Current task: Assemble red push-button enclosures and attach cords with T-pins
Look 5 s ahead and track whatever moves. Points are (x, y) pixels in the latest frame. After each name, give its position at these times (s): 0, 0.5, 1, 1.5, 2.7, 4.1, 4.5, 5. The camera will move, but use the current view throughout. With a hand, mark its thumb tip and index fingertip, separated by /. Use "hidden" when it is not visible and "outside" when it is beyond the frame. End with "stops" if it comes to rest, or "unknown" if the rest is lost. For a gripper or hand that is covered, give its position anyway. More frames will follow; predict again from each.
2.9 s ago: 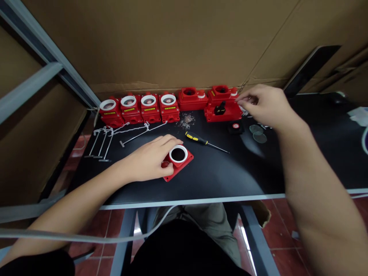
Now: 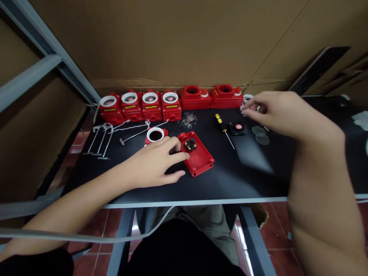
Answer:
red enclosure base with switch: (195, 153) (193, 156) (194, 156) (190, 162) stops
black square plate with red button: (238, 128) (237, 127) (240, 122) (222, 130) (185, 144) (180, 152) (190, 141) (189, 146)
left hand: (182, 170)/(186, 159) (183, 175)/(181, 158) (183, 174)/(181, 160) (185, 159)/(187, 145) (189, 150)/(177, 145) (187, 153)/(176, 146) (189, 159)/(185, 136) (182, 151)/(185, 144)
right hand: (242, 113)/(242, 116) (238, 129)/(237, 128) (243, 125)/(240, 124) (216, 133)/(218, 128) (185, 153)/(180, 144) (193, 141)/(192, 140) (187, 140)/(195, 138) (190, 141)/(190, 137)

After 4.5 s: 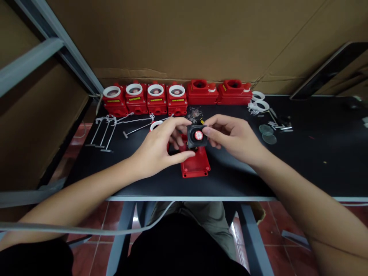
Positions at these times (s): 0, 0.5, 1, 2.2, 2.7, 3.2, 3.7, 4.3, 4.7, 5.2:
black square plate with red button: (197, 136) (195, 142) stops
round glass disc: (269, 138) (269, 138) (269, 138) (269, 138) (269, 138) (269, 137) (263, 137) (270, 123) (275, 113) (205, 135)
left hand: (195, 155)/(192, 131) (188, 147)/(191, 140) (189, 149)/(192, 140) (187, 148)/(184, 149) (186, 145)/(190, 138) (189, 148)/(192, 135) (190, 151)/(192, 135) stops
right hand: (195, 135)/(202, 134) (196, 137)/(196, 133) (198, 140)/(193, 137) (195, 148)/(194, 145) (238, 119)/(236, 121) (256, 142)/(278, 142) (255, 139)/(272, 143) unknown

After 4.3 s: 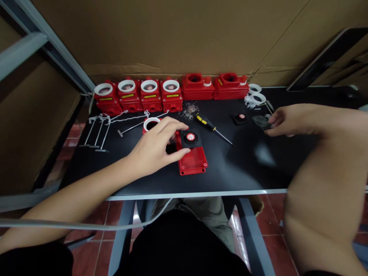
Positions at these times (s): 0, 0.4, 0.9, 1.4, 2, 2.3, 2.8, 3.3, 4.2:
red enclosure cover with white ring: (151, 125) (151, 125) (151, 125) (151, 125) (151, 125) (151, 125) (151, 125) (152, 129) (153, 135)
round glass disc: (266, 115) (271, 105) (199, 130) (190, 137) stops
left hand: (186, 148)/(187, 131) (186, 148)/(187, 131) (186, 149)/(186, 130) (185, 149)/(185, 130) (185, 149)/(184, 133) (185, 149)/(185, 132) (184, 149)/(185, 133) (178, 140)/(180, 124) (151, 133)/(151, 116)

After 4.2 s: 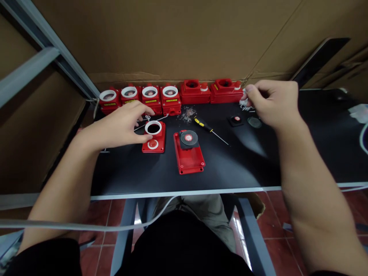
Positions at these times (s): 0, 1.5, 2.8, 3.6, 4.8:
red enclosure cover with white ring: (154, 136) (193, 147) (191, 147) stops
left hand: (152, 135)/(152, 119) (191, 153)/(183, 129) (189, 152)/(184, 132) stops
right hand: (244, 91)/(242, 103) (195, 153)/(188, 131) (194, 152)/(187, 133) (194, 151)/(187, 133) (190, 156)/(196, 129)

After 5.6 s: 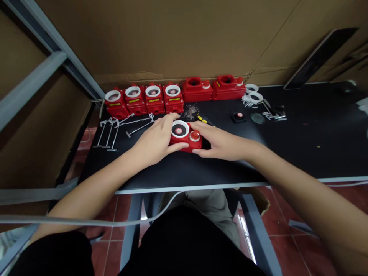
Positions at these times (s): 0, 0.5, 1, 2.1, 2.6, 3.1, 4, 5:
small silver screw: hidden hidden hidden hidden (232, 103) (202, 138) (199, 143) (199, 141)
left hand: (185, 146)/(179, 124) (182, 145)/(181, 129) (180, 145)/(178, 131) (181, 146)/(178, 131) (181, 145)/(177, 131) (182, 147)/(179, 131) (184, 148)/(179, 131) (183, 146)/(175, 131)
right hand: (190, 154)/(176, 131) (194, 153)/(179, 125) (267, 80)/(259, 80) (259, 108)/(255, 111) (233, 104)/(231, 103) (204, 139)/(206, 140) (202, 145)/(201, 149) (201, 144)/(204, 148)

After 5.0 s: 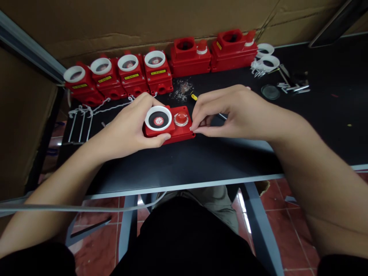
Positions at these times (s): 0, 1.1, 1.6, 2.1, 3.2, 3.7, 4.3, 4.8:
black and yellow screwdriver: (210, 109) (211, 104) (222, 59) (215, 81) (200, 90) (207, 91) (210, 92) (203, 90)
right hand: (194, 133)/(197, 139) (203, 108)/(200, 97) (233, 28)/(220, 21) (246, 30)/(222, 57) (219, 72)/(211, 19) (211, 71)/(240, 25) (236, 54)/(240, 50) unknown

